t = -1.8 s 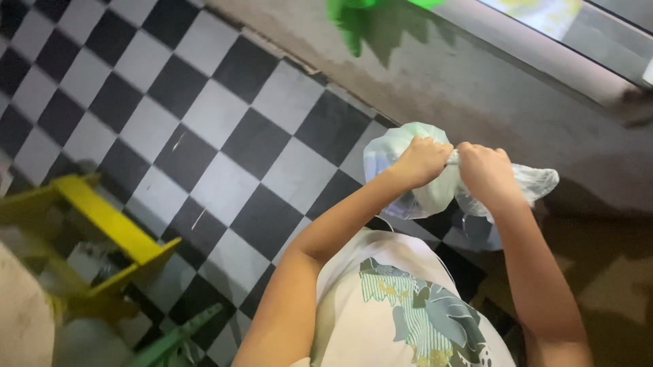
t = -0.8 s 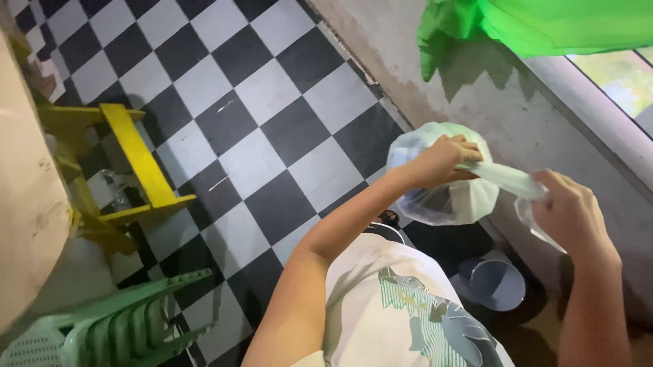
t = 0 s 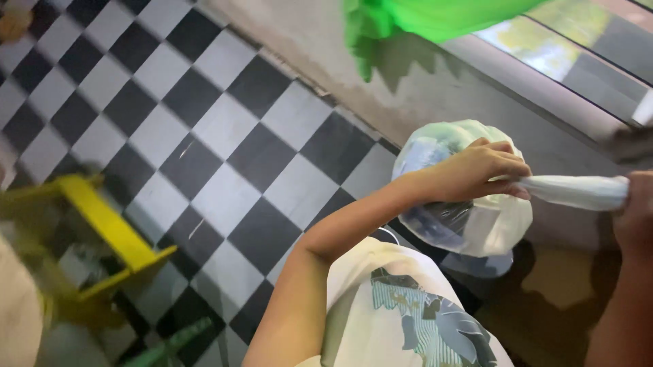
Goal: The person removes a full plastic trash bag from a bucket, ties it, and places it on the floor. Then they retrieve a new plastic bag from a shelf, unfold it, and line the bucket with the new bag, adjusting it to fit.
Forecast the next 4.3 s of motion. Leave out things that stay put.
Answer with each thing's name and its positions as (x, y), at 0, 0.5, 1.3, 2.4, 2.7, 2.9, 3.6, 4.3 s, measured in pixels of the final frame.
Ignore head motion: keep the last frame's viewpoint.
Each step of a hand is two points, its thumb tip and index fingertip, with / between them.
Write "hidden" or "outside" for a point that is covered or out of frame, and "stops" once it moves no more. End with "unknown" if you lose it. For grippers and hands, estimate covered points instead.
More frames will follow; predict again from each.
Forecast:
full translucent trash bag: (464, 191) (633, 311) (650, 198) (501, 250) (493, 225) (487, 215) (481, 223) (480, 239)
left hand: (523, 204)/(524, 188) outside outside (516, 247)/(518, 237) (485, 238)/(504, 228) (482, 238)/(504, 230) (475, 245)/(516, 236) (497, 242)/(501, 241)

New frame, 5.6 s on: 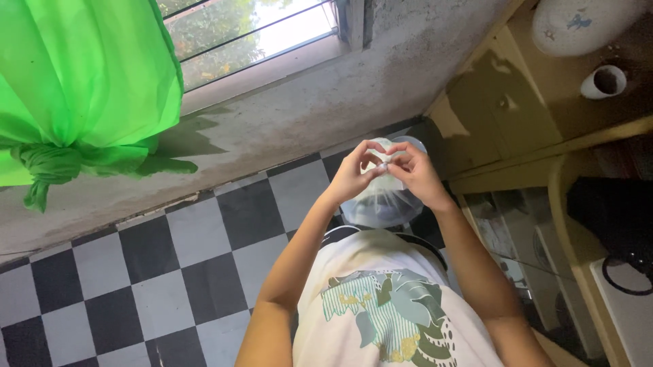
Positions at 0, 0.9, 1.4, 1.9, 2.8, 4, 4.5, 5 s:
full translucent trash bag: (381, 192) (384, 172) (366, 178) (372, 181) (375, 205) (430, 211) stops
left hand: (385, 168)/(381, 152) (388, 139)/(378, 135) (388, 150)/(374, 145) (380, 151)/(364, 146) (374, 223)/(377, 217) (430, 226)/(439, 226) (645, 311)/(638, 317) outside
right hand: (389, 167)/(388, 155) (388, 153)/(382, 132) (384, 166)/(388, 135) (382, 170)/(385, 159) (409, 235)/(419, 220) (452, 249)/(451, 242) outside outside

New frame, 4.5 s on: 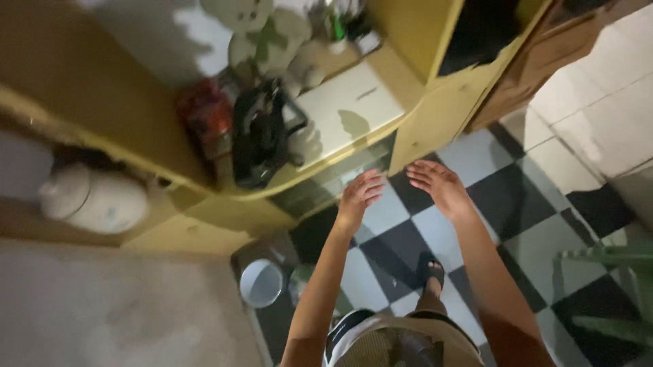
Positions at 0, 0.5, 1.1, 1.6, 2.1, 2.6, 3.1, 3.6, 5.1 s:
roll of white plastic bags: hidden outside outside (461, 22) (339, 249) (252, 342) (263, 351) outside outside
empty white plastic bag: hidden hidden hidden hidden hidden hidden (254, 302) (271, 279) (258, 277)
left hand: (363, 178)/(374, 172) (439, 65)/(445, 63) (419, 67)/(424, 65) (378, 137)/(380, 126) (346, 246)/(343, 234) (237, 344)/(256, 315) (255, 333)/(254, 321) (268, 353)/(266, 348) outside
right hand: (434, 166)/(418, 163) (469, 30)/(462, 30) outside (474, 27)/(475, 18) (341, 236)/(326, 234) (261, 312)/(258, 311) (251, 276)/(250, 276) (246, 203)/(248, 207) (248, 164)/(238, 164)

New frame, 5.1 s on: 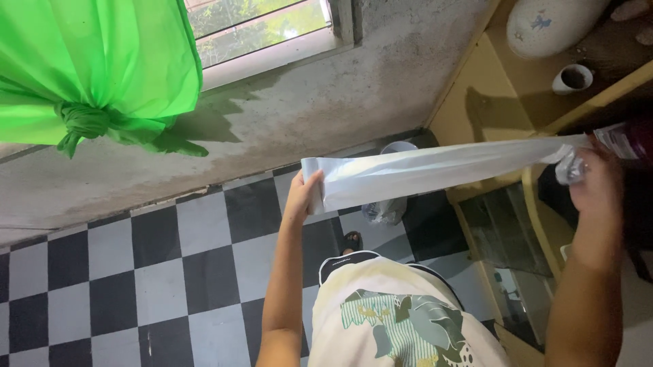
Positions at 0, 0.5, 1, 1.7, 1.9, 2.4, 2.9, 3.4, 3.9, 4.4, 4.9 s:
roll of white plastic bags: (312, 186) (297, 190) (285, 193) (431, 195) (457, 204) (458, 194) (484, 166) (505, 145) (540, 134) (575, 117) (575, 117)
empty white plastic bag: (439, 168) (373, 167) (410, 185) (446, 217) (436, 246) (479, 250) (481, 223) (488, 224) (490, 241) (498, 204) (473, 191)
left hand: (319, 173)/(321, 172) (375, 176)/(373, 170) (287, 180)/(291, 182) (424, 198)/(429, 188) (453, 205)/(452, 195) (444, 188)/(446, 188) (465, 171)/(465, 170) (491, 155)/(484, 145) (514, 149)/(509, 141) (503, 185)/(520, 170) (437, 184)/(433, 184)
right hand: (574, 152)/(574, 141) (397, 190)/(390, 179) (486, 167)/(485, 162) (476, 239)/(478, 235) (488, 263)/(488, 258) (503, 257)/(504, 250) (513, 236)/(513, 225) (514, 239)/(512, 231) (511, 258)/(511, 247) (517, 227)/(522, 213) (525, 193)/(527, 185)

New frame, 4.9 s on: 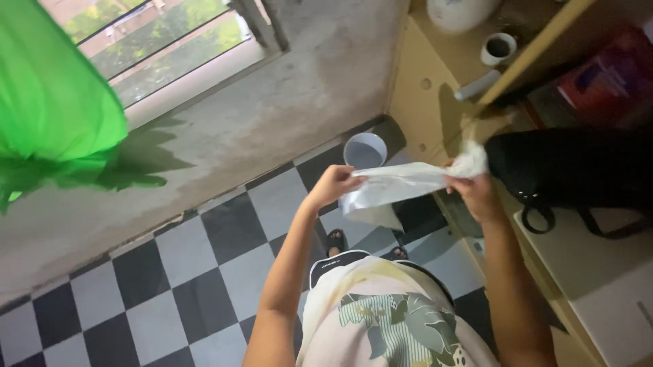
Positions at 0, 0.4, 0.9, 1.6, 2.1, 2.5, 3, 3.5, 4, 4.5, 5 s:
empty white plastic bag: (400, 183) (364, 187) (346, 200) (354, 200) (357, 199) (364, 211) (380, 227) (368, 241) (366, 212) (357, 207) (364, 208)
left hand: (364, 183)/(364, 183) (320, 203)/(320, 204) (334, 212)/(333, 193) (339, 194)/(343, 193) (341, 196)/(342, 196) (324, 201)/(322, 193) (347, 212)/(353, 211) (372, 232)/(364, 220) (360, 207)/(359, 207) (347, 197)/(352, 198) (353, 201)/(355, 198)
right hand: (447, 178)/(448, 170) (434, 162)/(427, 165) (389, 190)/(395, 190) (369, 191)/(370, 192) (369, 188)/(376, 190) (382, 174)/(387, 174) (379, 174)/(388, 171) (375, 219)/(378, 219) (382, 182)/(389, 178) (366, 191)/(368, 194) (365, 203)/(364, 201)

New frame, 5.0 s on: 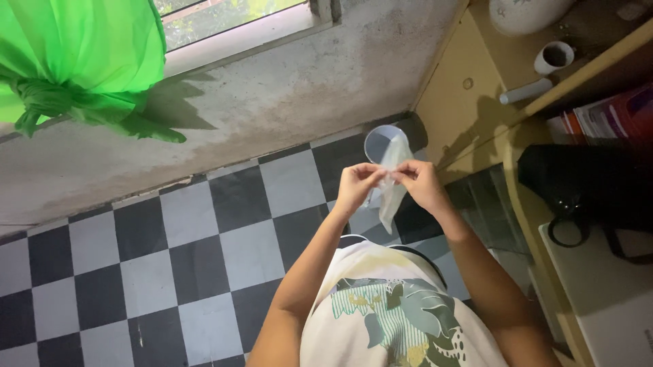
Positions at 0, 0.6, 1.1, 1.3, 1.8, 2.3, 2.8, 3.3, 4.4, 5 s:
empty white plastic bag: (392, 181) (392, 178) (380, 174) (373, 168) (394, 159) (389, 189) (394, 97) (393, 172) (401, 199) (423, 179)
left hand: (383, 172)/(384, 171) (350, 181)/(353, 174) (310, 163)/(315, 154) (314, 149)/(313, 141) (319, 163)/(335, 145) (333, 201)/(328, 202) (319, 148)/(320, 146) (338, 169)/(332, 157) (332, 193)/(330, 161) (419, 256)/(448, 213)
right hand: (394, 176)/(393, 174) (436, 154)/(435, 154) (443, 168)/(438, 167) (429, 189)/(419, 185) (464, 152)/(455, 135) (482, 141)/(481, 129) (475, 125)/(477, 115) (465, 153)/(474, 154) (471, 196)/(475, 181) (367, 212)/(384, 208)

